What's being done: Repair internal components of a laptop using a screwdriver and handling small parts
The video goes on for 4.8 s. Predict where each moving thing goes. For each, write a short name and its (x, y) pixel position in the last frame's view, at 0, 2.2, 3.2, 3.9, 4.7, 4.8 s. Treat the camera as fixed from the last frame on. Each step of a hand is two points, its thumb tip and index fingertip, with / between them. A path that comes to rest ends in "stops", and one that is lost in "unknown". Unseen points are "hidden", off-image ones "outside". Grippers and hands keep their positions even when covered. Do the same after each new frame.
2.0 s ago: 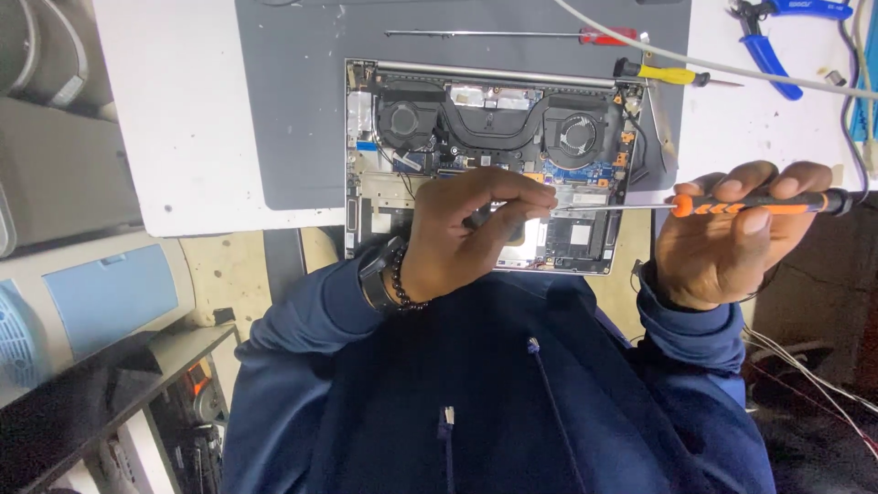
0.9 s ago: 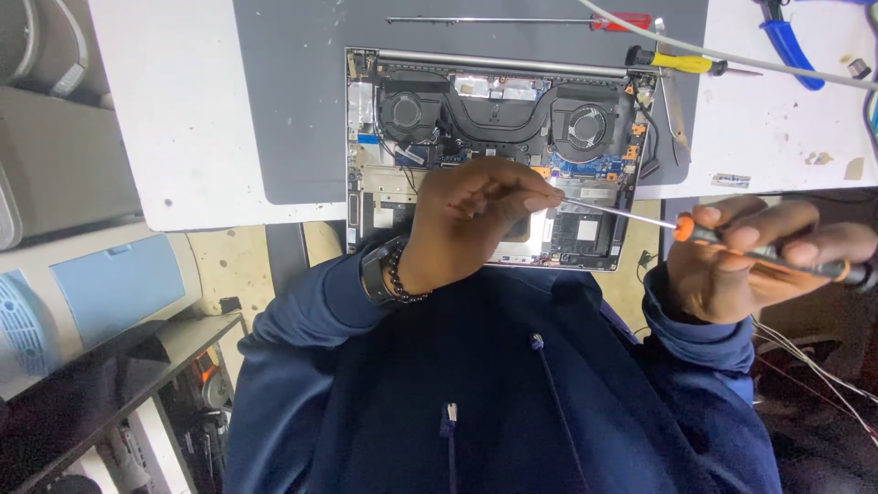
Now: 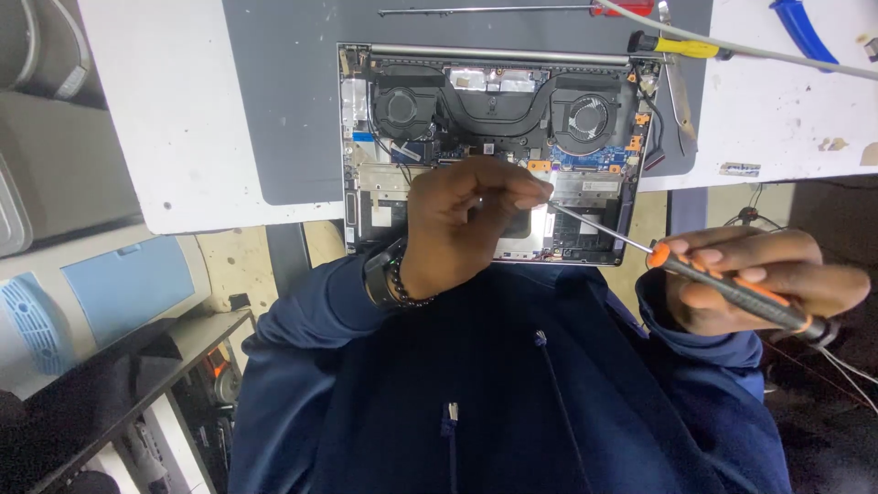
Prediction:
long red-handled screwdriver: (519, 8) (519, 8) (511, 12) (515, 57) (552, 34) (555, 31)
left hand: (523, 189)/(532, 186) (444, 206)/(441, 201) (348, 88)/(354, 85) (383, 67)/(394, 59) (417, 39)/(424, 34) (419, 35)/(423, 30)
right hand: (681, 290)/(776, 275) outside (630, 20)/outside (631, 62)/(619, 65) (657, 51)/(646, 55) (660, 51)/(647, 56)

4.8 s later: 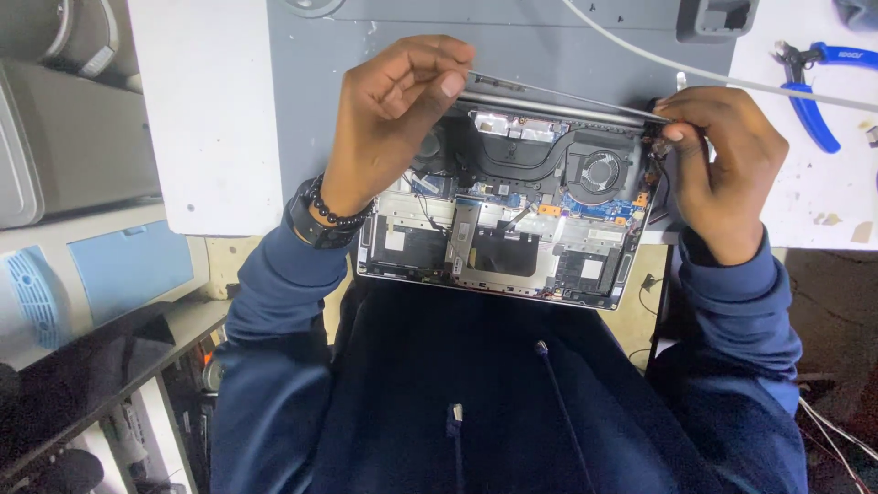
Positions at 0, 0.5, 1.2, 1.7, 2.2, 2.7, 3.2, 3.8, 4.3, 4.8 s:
long red-handled screwdriver: (583, 99) (587, 77) (582, 46) (620, 57) (640, 96) (678, 110) (708, 111) (762, 107) (779, 172) (792, 222)
left hand: (456, 82)/(460, 76) (459, 72)/(460, 68) (461, 50)/(467, 50) (470, 47)/(477, 42) (499, 36)/(508, 30) (514, 51)/(522, 55) (581, 30)/(582, 51) (586, 46)/(582, 64) (517, 130)/(532, 135) (480, 203)/(494, 208)
right hand: (676, 117)/(664, 118) (688, 113)/(667, 116) (689, 108)/(662, 112) (721, 115)/(731, 108) (728, 136)/(741, 123) (737, 143)/(759, 125) (724, 140)/(743, 124) (763, 144)/(791, 135) unknown

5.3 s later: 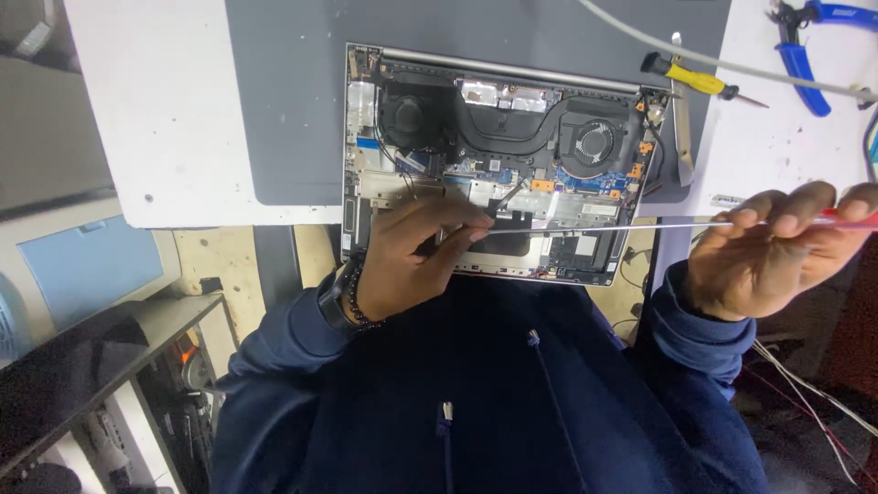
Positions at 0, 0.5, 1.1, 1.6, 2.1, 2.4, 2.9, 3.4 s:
long red-handled screwdriver: (679, 225) (683, 220) (669, 219) (656, 188) (649, 187) (652, 193) (652, 195) (664, 204)
left hand: (478, 226)/(483, 224) (486, 226)/(487, 221) (468, 214)/(476, 213) (474, 197)/(479, 191) (462, 193)/(471, 186) (471, 201)/(478, 192) (467, 201)/(473, 195) (481, 209)/(484, 204)
right hand: (789, 219)/(844, 213) (792, 218)/(835, 208) (811, 239)/(824, 189) (751, 198)/(775, 172) (751, 198)/(771, 176) (744, 204)/(774, 179) (748, 207)/(785, 178) (809, 208)/(796, 188)

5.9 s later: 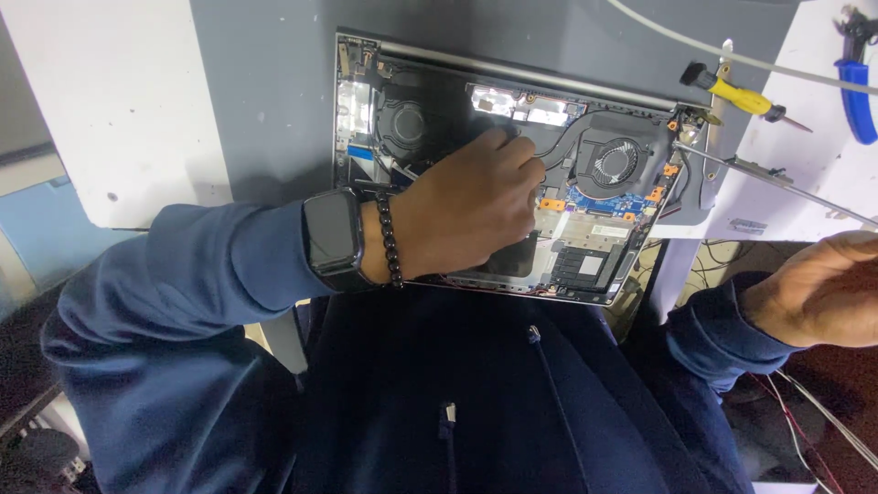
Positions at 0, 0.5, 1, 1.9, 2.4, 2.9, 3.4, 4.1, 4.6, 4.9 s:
long red-handled screwdriver: hidden hidden (714, 178) (648, 167) (634, 172) (628, 170) (624, 172) (641, 177) (649, 177) (656, 175)
left hand: (511, 201)/(491, 220) (508, 209)/(494, 233) (472, 224)/(509, 229) (396, 2)/outside outside outside outside outside outside outside

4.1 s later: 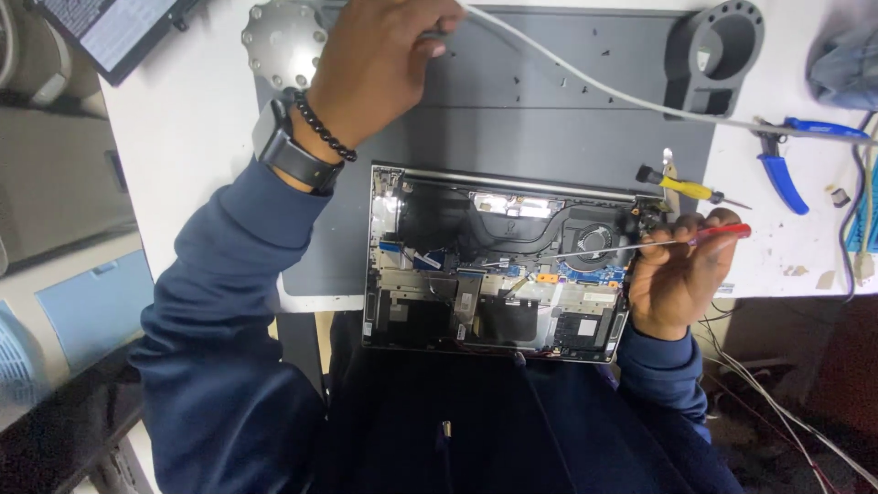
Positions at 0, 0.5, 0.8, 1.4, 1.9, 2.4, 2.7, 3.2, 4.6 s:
long red-handled screwdriver: (624, 248) (631, 249) (636, 246) (711, 276) (725, 318) (722, 321) (722, 323) (719, 317) (724, 316)
left hand: (437, 44)/(451, 28) (445, 53)/(454, 49) (416, 61)/(451, 54) (542, 176)/(565, 131) (556, 235)/(557, 203) (556, 243)/(560, 214) (559, 245)/(561, 217) (565, 244)/(569, 218) (582, 315)/(598, 265)
right hand: (725, 238)/(713, 224) (723, 238)/(715, 225) (722, 237)/(712, 225) (813, 298)/(823, 262) (840, 405)/(847, 390) (837, 412)/(842, 397) (837, 410)/(837, 400) (831, 410)/(835, 400) (854, 367)/(806, 363)

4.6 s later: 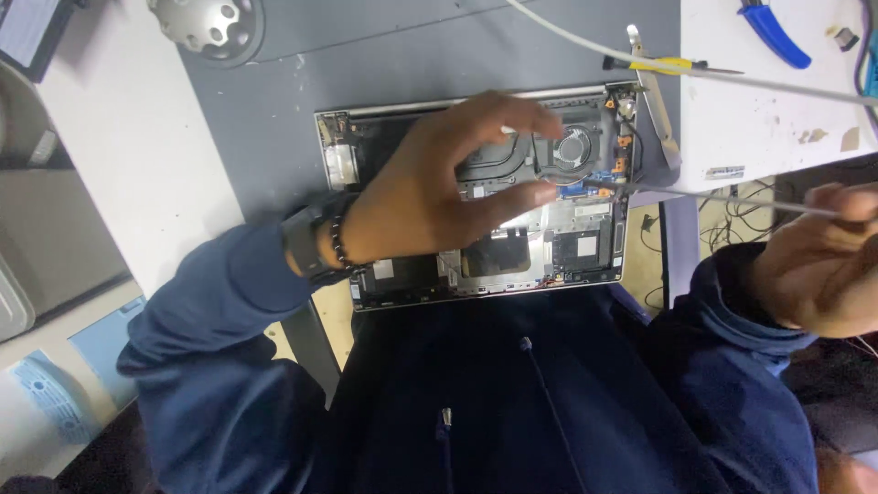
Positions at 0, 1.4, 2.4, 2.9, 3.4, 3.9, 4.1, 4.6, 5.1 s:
long red-handled screwdriver: (734, 200) (670, 173) (686, 187) (727, 163) (735, 100) (690, 66) (693, 69) (679, 57) (668, 54)
left hand: (547, 197)/(556, 141) (505, 176)/(476, 210) (495, 174)/(472, 204) (506, 160)/(534, 139) (373, 62)/(434, 20) (498, 125)/(512, 72) (494, 110)/(513, 76) (489, 95)/(502, 69) (473, 86)/(493, 63)
right hand: outside/(837, 227) (726, 163)/(780, 128) (806, 197)/(830, 181) outside/(864, 172) (871, 101)/(863, 84) (758, 55)/(845, 3) (761, 61)/(843, 11) (754, 52)/outside (729, 42)/(813, 13)

